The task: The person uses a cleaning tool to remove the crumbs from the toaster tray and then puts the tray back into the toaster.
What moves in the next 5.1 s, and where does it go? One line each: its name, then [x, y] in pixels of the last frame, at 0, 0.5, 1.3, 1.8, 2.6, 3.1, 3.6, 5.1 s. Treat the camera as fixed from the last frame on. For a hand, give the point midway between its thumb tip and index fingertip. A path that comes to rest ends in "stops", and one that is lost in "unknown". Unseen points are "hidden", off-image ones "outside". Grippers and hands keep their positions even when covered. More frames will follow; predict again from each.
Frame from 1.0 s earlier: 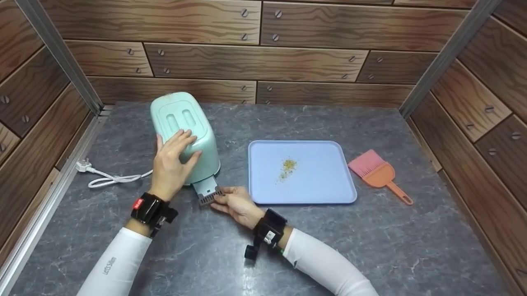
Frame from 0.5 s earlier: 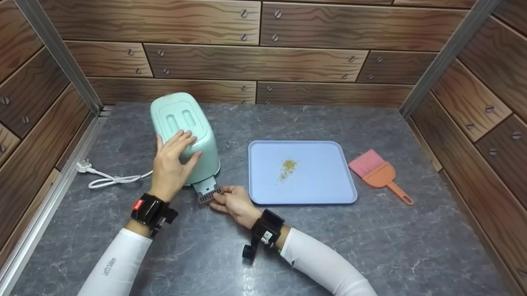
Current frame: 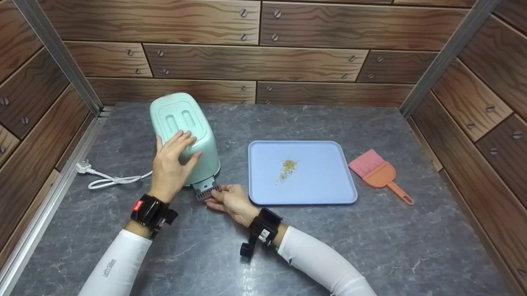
right hand: [220, 194] [219, 191] [216, 188] stops

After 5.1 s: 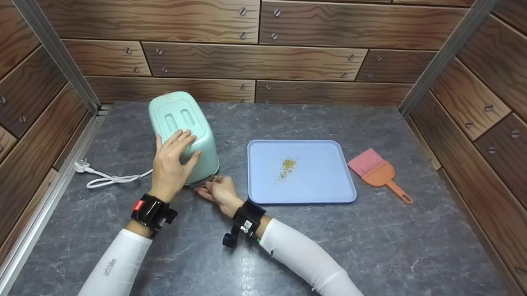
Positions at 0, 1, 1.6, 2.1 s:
right hand: [214, 185] [211, 185] [215, 183] [229, 177]

